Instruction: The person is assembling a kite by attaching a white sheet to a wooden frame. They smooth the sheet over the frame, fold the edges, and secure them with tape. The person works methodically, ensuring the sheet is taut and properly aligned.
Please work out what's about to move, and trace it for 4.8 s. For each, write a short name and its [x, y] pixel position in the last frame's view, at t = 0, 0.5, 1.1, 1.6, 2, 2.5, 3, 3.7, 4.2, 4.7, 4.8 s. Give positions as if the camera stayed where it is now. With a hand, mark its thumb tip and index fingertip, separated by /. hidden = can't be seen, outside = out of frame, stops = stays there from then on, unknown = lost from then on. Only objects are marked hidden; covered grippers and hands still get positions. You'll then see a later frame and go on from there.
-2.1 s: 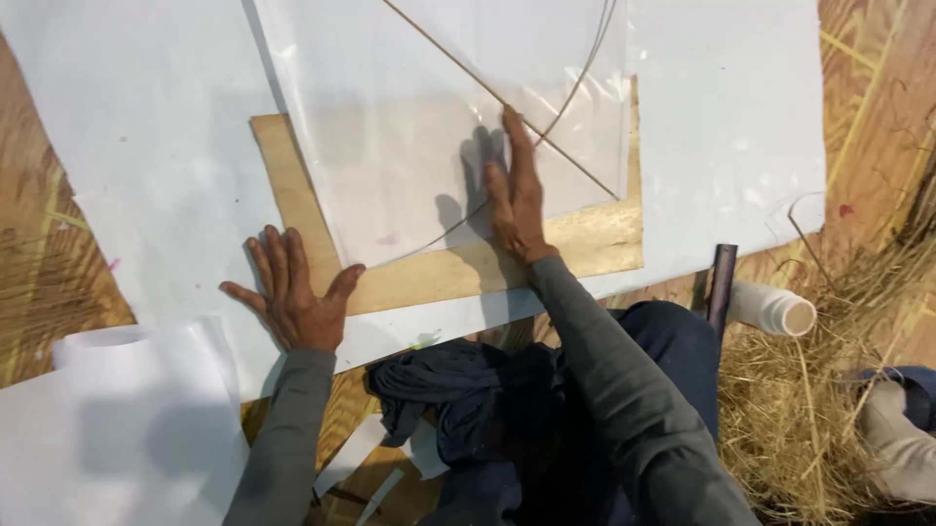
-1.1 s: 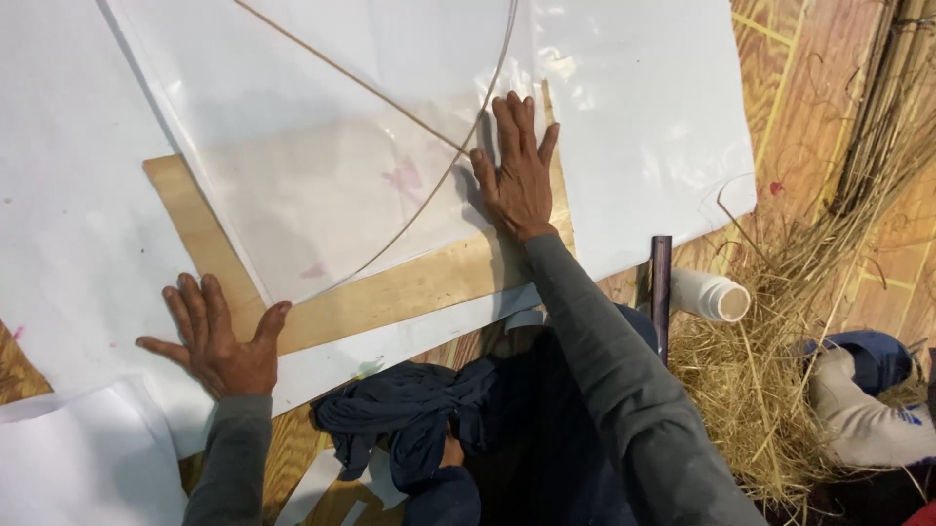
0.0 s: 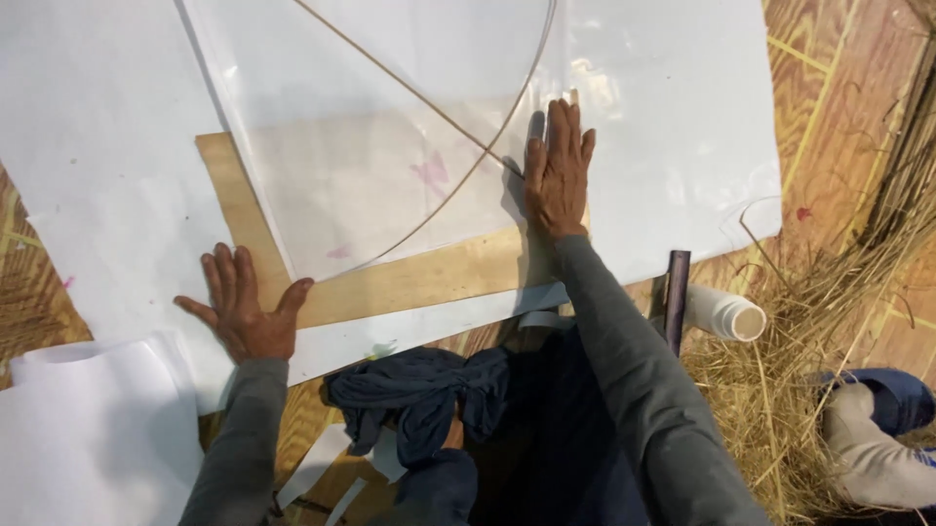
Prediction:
left hand: [309, 281]/[240, 249] [308, 279]/[240, 246] [305, 280]/[236, 244] [307, 280]/[239, 245] [308, 279]/[240, 244] [300, 277]/[238, 244] [247, 277]/[224, 247] [301, 272]/[233, 239] [305, 278]/[237, 241] [297, 276]/[240, 244] [292, 276]/[237, 244]
right hand: [537, 143]/[552, 103] [485, 147]/[497, 105] [288, 238]/[283, 184] [476, 163]/[487, 105] [446, 170]/[462, 126] [267, 244]/[269, 181] [270, 210]/[277, 155] [269, 255]/[254, 202] [499, 156]/[515, 105] [581, 220]/[614, 180] [578, 216]/[590, 179]

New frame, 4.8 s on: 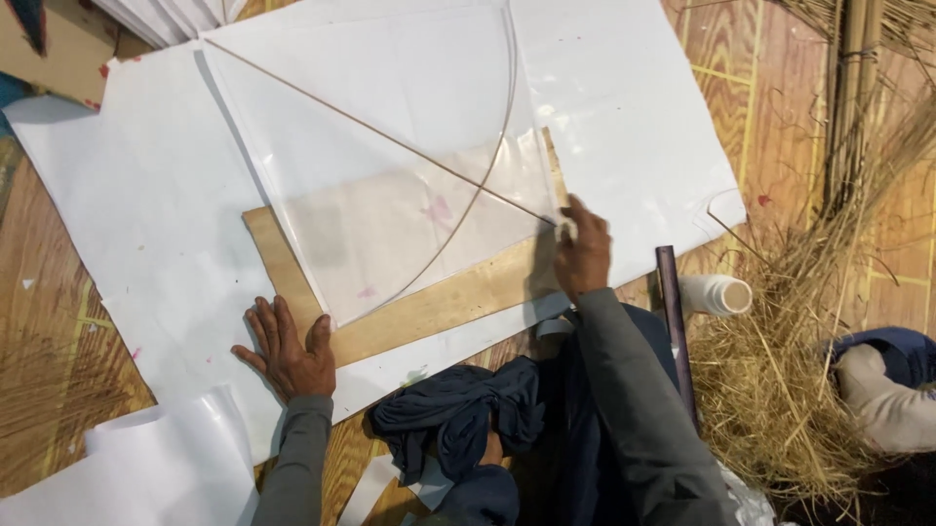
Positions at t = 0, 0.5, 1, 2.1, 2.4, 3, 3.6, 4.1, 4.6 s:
white kite with bamboo frame: [380, 134] [394, 147] [395, 148] [416, 164] [417, 170] [419, 167] [419, 172] [416, 198] [414, 196]
left hand: [328, 319]/[278, 299] [320, 344]/[279, 326] [353, 334]/[317, 310] [475, 320]/[480, 323] [472, 314]/[482, 320] [472, 304]/[473, 315] [470, 315]/[466, 324] [448, 365]/[445, 375] [438, 357]/[429, 372]
right hand: [565, 231]/[568, 197] [532, 266]/[541, 217] [531, 252]/[545, 214] [584, 336]/[594, 313] [593, 327]/[598, 306] [589, 320]/[589, 298] [563, 310]/[571, 290] [501, 290]/[522, 287] [497, 296]/[518, 290]

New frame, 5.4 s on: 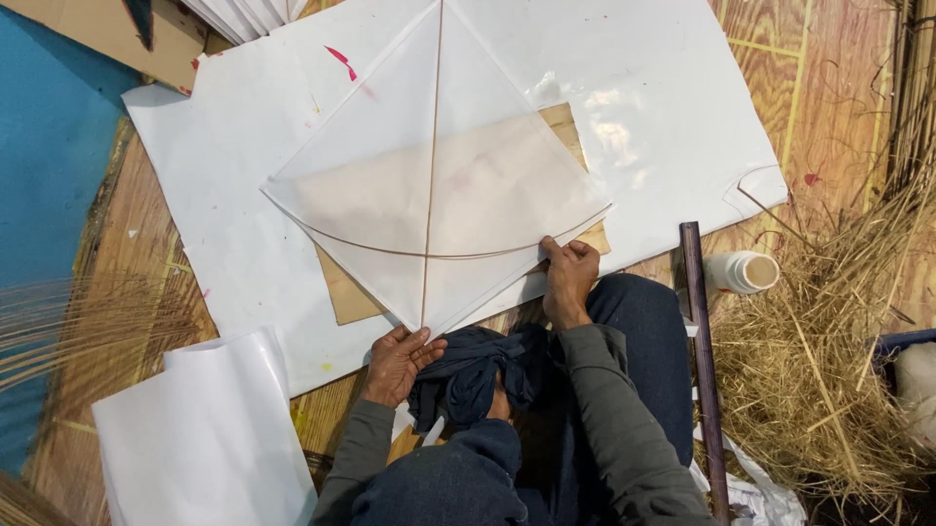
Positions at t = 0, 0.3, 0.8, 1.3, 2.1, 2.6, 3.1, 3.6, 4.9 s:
white kite with bamboo frame: [433, 167] [432, 167] [424, 169] [377, 108] [502, 137] [469, 210] [467, 204] stops
left hand: [429, 330]/[424, 335] [425, 331]/[420, 336] [410, 331]/[408, 331] [365, 315]/[365, 314] [283, 299]/[295, 287] [320, 298]/[331, 294] [319, 319]/[320, 292] [414, 279]/[390, 249] [418, 282]/[384, 248]
right hand: [546, 238]/[572, 244] [557, 236]/[579, 245] [552, 233]/[575, 239] [539, 228]/[556, 234] [617, 211]/[584, 206] [622, 223]/[620, 221] [559, 229]/[609, 198] [339, 212]/[338, 171] [566, 60]/[578, 24]

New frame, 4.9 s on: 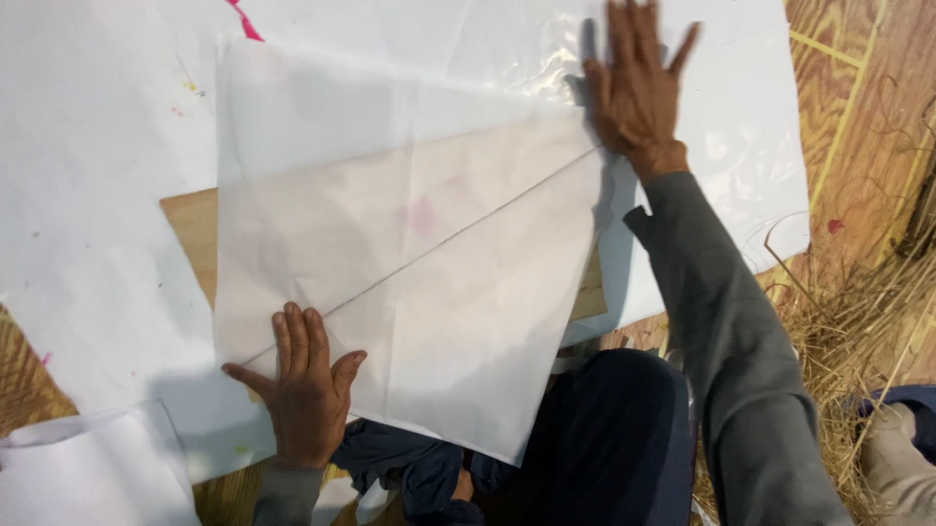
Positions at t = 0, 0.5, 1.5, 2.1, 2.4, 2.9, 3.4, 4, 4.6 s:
white kite with bamboo frame: [431, 248] [431, 248] [425, 243] [417, 214] [347, 222] hidden [313, 399] [422, 189] [385, 201]
left hand: [363, 357]/[313, 311] [382, 352]/[316, 307] [216, 366]/[212, 360] [202, 326]/[195, 338] [16, 330]/[6, 371] unknown
right hand: [589, 59]/outside [418, 180]/[428, 119] [746, 439]/[683, 378] [702, 403]/[664, 360] [692, 397]/[662, 359] [695, 415]/[658, 373] [679, 395]/[652, 361] [490, 320]/[503, 308] [435, 386]/[440, 380]

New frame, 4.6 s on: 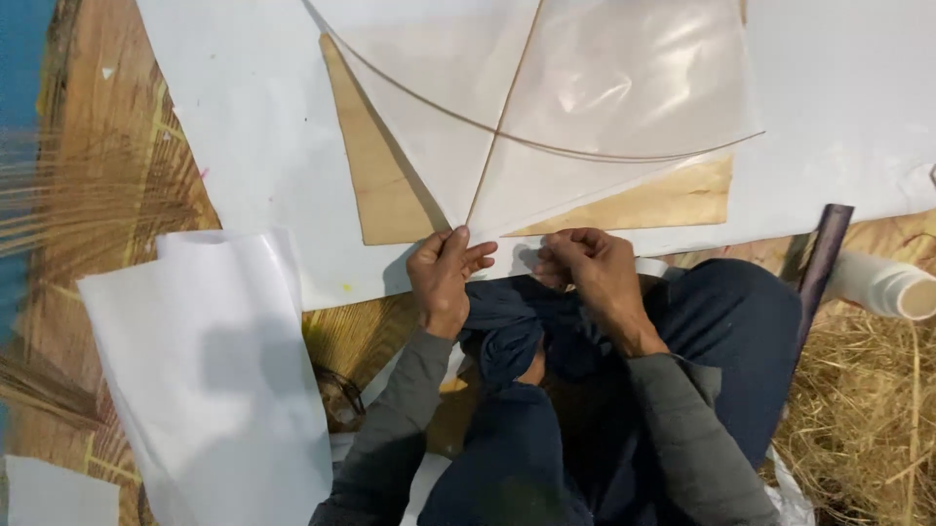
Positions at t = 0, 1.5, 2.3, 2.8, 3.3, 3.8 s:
white kite with bamboo frame: [529, 51] [504, 105] [497, 104] stops
left hand: [465, 229]/[471, 237] [421, 200]/[408, 185] [580, 177]/[591, 164] [590, 162]/[589, 172] [579, 166]/[589, 169] [621, 159]/[604, 156]
right hand: [546, 238]/[547, 241] [650, 167]/[636, 146] [672, 162]/[671, 141] [685, 159]/[689, 118] [679, 146]/[715, 96] [684, 139]/[729, 91]

